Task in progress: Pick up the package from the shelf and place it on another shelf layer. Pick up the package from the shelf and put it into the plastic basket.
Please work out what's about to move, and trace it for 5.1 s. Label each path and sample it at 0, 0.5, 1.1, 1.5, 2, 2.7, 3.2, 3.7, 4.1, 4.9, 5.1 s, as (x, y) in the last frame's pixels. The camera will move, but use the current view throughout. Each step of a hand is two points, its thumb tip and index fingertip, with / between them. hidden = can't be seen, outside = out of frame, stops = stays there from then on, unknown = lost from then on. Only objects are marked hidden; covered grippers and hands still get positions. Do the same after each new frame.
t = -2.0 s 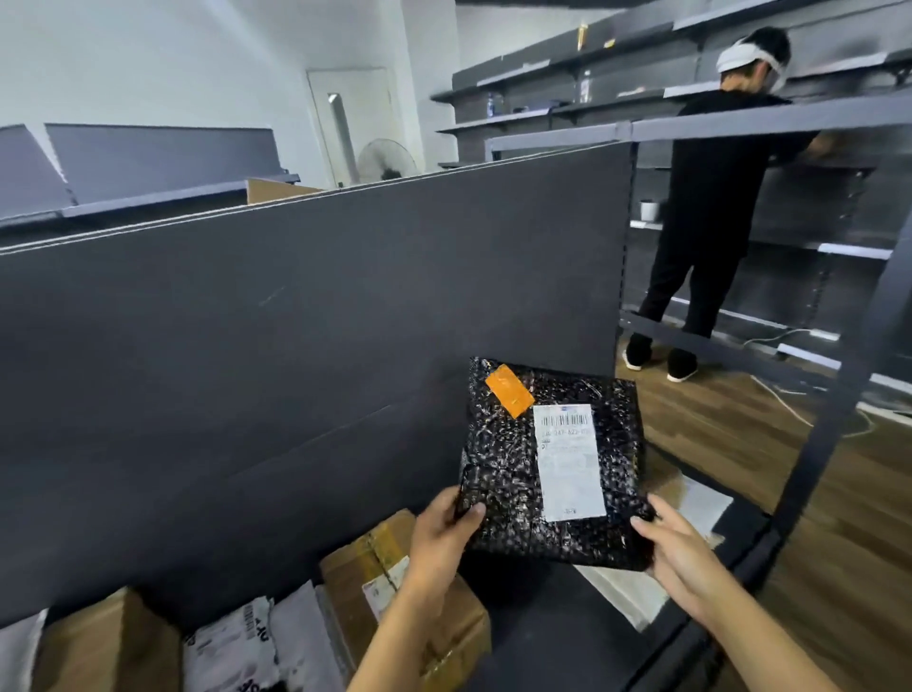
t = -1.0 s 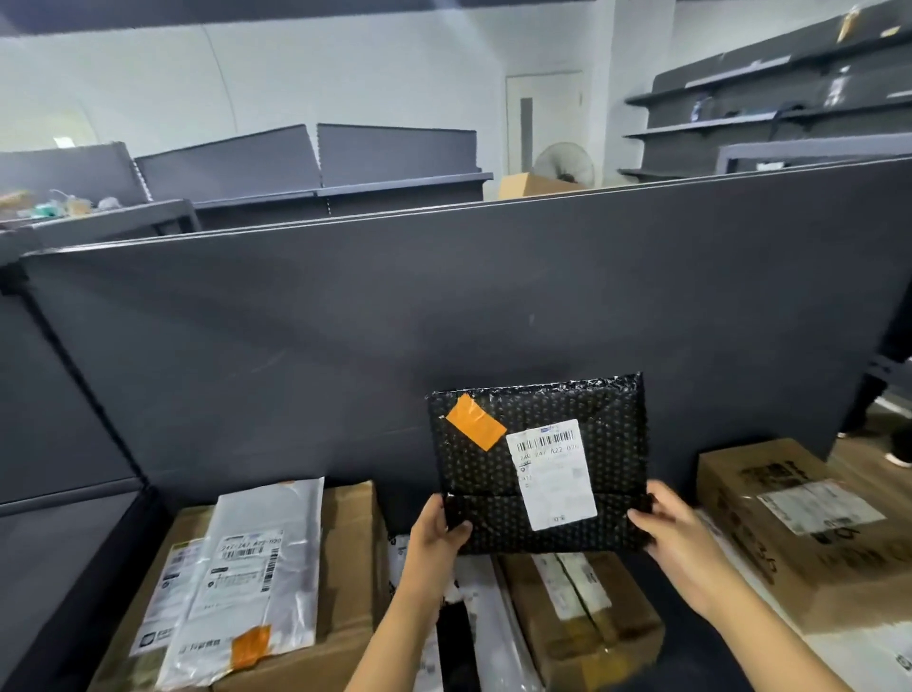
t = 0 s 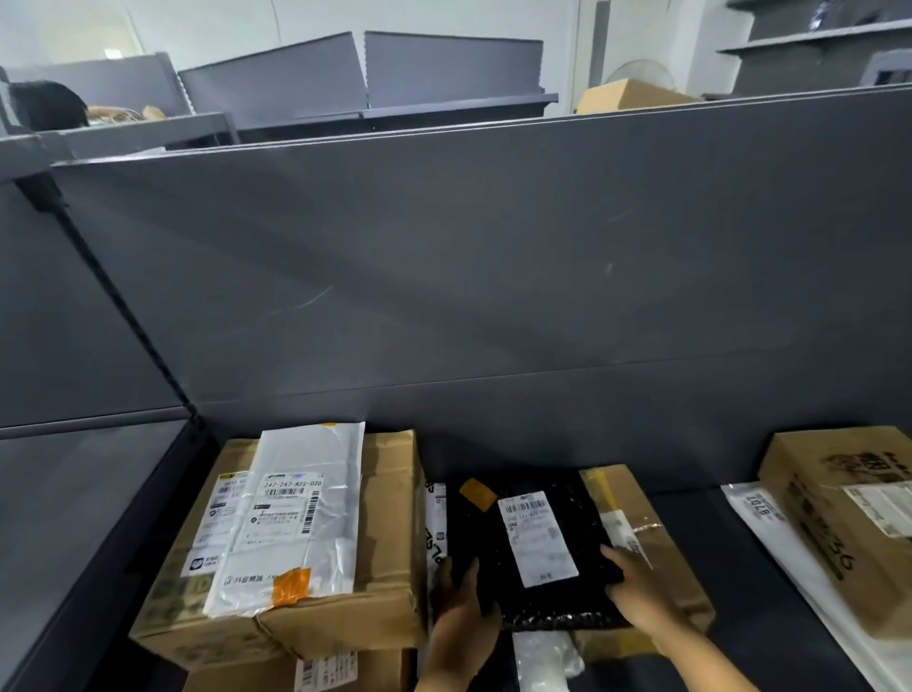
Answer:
brown BoBo cardboard box with handwriting: (855, 524) (855, 524) (855, 524) (855, 524) (881, 530) outside (881, 472) (698, 482) (644, 453) (717, 460) (713, 447)
left hand: (495, 591)/(471, 544) (558, 555)/(522, 509) (811, 592)/(757, 530) (806, 521)/(764, 472) (805, 448)/(784, 427) (808, 473)/(806, 445) (787, 468)/(734, 430) (587, 446)/(597, 493) (524, 469)/(547, 479) (570, 530)/(540, 394) (579, 512)/(553, 385)
right hand: (610, 585)/(600, 540) (674, 577)/(672, 539) outside outside outside outside outside outside/(846, 482) (845, 485)/(808, 429) outside/(911, 503) outside

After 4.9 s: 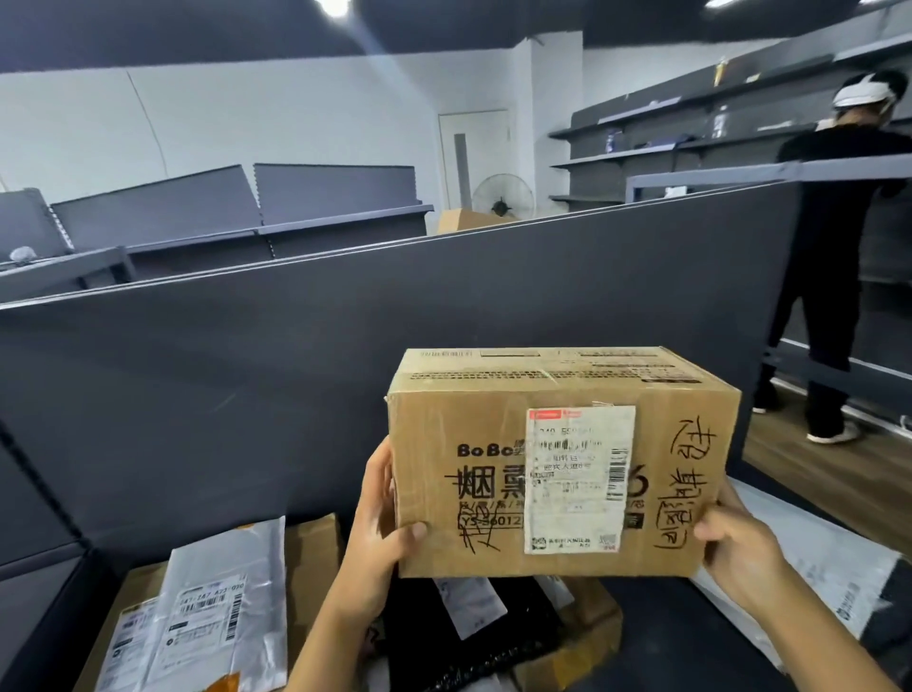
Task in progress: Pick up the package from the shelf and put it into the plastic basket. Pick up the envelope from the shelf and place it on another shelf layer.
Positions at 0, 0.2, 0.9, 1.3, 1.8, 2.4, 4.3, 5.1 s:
brown BoBo cardboard box with handwriting: (559, 464) (556, 454) (716, 576) outside outside outside hidden hidden
left hand: (445, 526)/(420, 438) (447, 508)/(431, 430) (611, 575)/(605, 533) outside outside outside (764, 653)/(740, 592) (699, 577)/(691, 544)
right hand: (704, 533)/(663, 459) (692, 515)/(673, 437) (896, 683)/(885, 629) outside outside outside outside (826, 633)/(854, 640)

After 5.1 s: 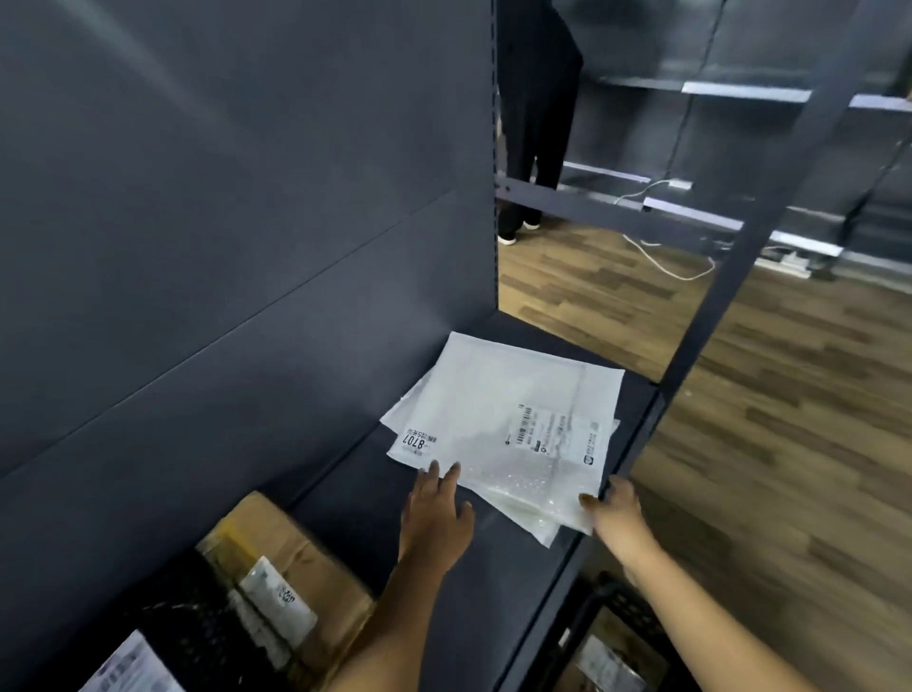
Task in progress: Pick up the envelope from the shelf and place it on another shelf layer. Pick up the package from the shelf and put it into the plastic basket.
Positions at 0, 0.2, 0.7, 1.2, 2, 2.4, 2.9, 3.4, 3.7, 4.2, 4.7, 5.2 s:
white bubble envelope marked 8707: (513, 425) (511, 424) (540, 382) (564, 307) (248, 324) (154, 346) (177, 435) (258, 582) (269, 626) (264, 633) (167, 617) (167, 617)
left hand: (463, 495)/(452, 454) (456, 489)/(449, 451) (449, 484)/(422, 452) (501, 556)/(497, 515) outside outside outside outside outside outside outside (367, 631)/(291, 612)
right hand: (577, 494)/(598, 480) (574, 468)/(584, 481) (593, 432)/(591, 414) (612, 541)/(592, 459) (458, 599)/(436, 550) (304, 647)/(283, 611) outside/(215, 677) outside outside outside outside/(368, 689) (628, 633)/(620, 615)

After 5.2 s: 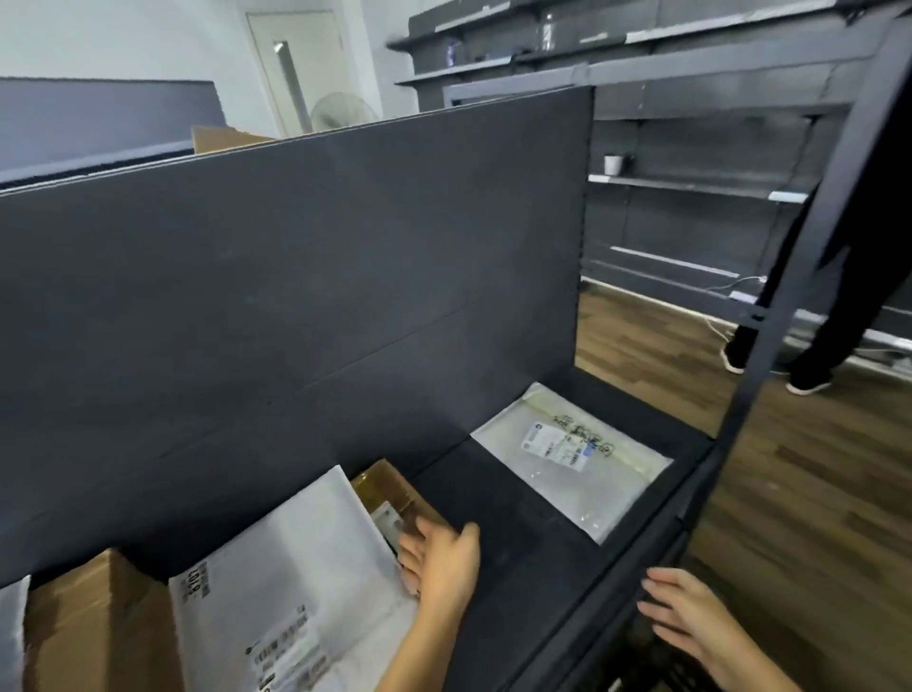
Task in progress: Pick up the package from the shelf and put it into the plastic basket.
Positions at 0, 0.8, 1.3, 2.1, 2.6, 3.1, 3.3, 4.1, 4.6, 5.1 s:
white bubble mailer with handwriting and yellowish tape: (573, 459) (573, 459) (564, 457) (606, 439) (397, 441) (95, 629) (18, 661) (50, 598) (219, 537) (434, 529)
left hand: (468, 523)/(419, 510) (571, 524)/(570, 496) (563, 539)/(572, 490) (468, 482)/(444, 469) (214, 557)/(225, 549) outside outside outside outside (255, 610)/(274, 591)
right hand: (653, 584)/(649, 576) (621, 526)/(608, 511) (587, 498)/(595, 507) (659, 463)/(656, 440) (484, 457)/(465, 436) (169, 625)/(204, 554) (113, 668)/(133, 590) (184, 598)/(192, 526) (356, 584)/(331, 489) (586, 575)/(536, 489)

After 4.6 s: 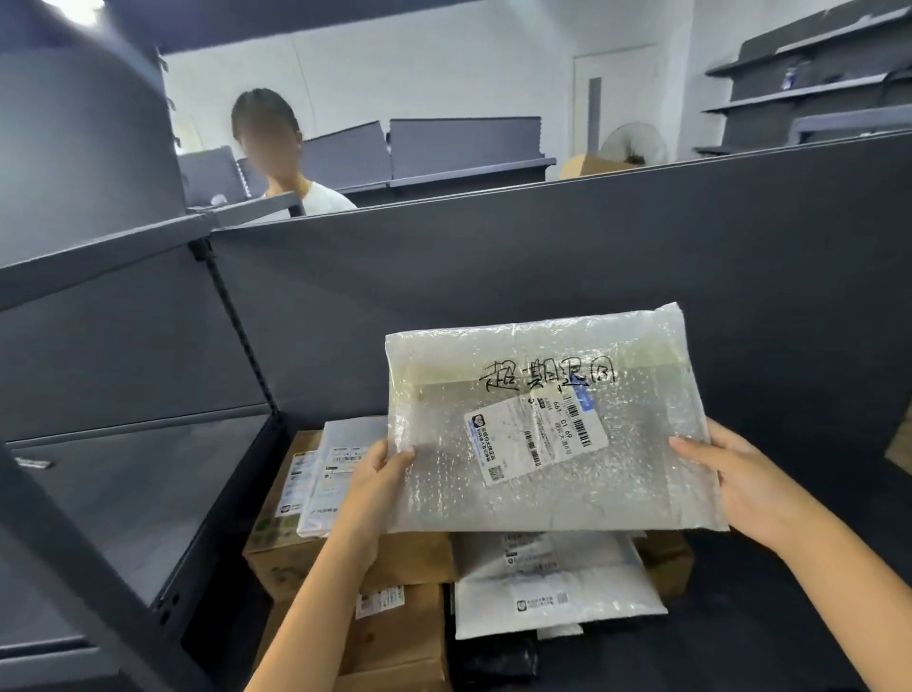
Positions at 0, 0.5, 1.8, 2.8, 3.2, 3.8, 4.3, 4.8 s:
white bubble mailer with handwriting and yellowish tape: (550, 425) (713, 502) outside outside outside outside outside outside
left hand: (416, 445)/(424, 444) (574, 474)/(574, 476) outside outside outside outside outside outside
right hand: (695, 465)/(648, 421) outside/(844, 503) outside outside outside outside outside outside

